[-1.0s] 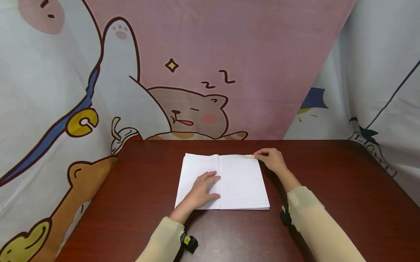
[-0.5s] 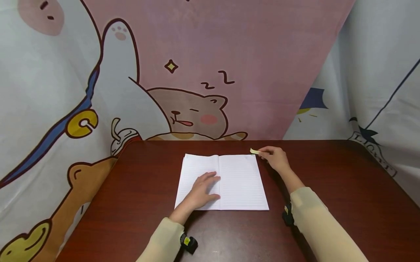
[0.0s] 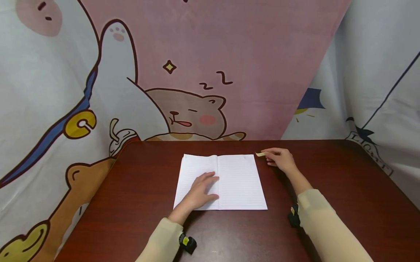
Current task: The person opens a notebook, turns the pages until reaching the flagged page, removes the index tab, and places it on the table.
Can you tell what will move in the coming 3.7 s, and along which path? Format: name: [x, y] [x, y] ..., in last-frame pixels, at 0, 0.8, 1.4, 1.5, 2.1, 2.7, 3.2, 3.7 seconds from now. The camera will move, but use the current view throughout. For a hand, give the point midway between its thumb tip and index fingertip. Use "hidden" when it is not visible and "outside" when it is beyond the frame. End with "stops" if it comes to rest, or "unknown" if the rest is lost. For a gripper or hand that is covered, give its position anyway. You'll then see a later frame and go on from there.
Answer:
yellow index tab: [262, 154] [267, 158] [271, 159] stops
right hand: [270, 152] [276, 155] [278, 157] [278, 158] [278, 158] [277, 160] [278, 159] [283, 157]

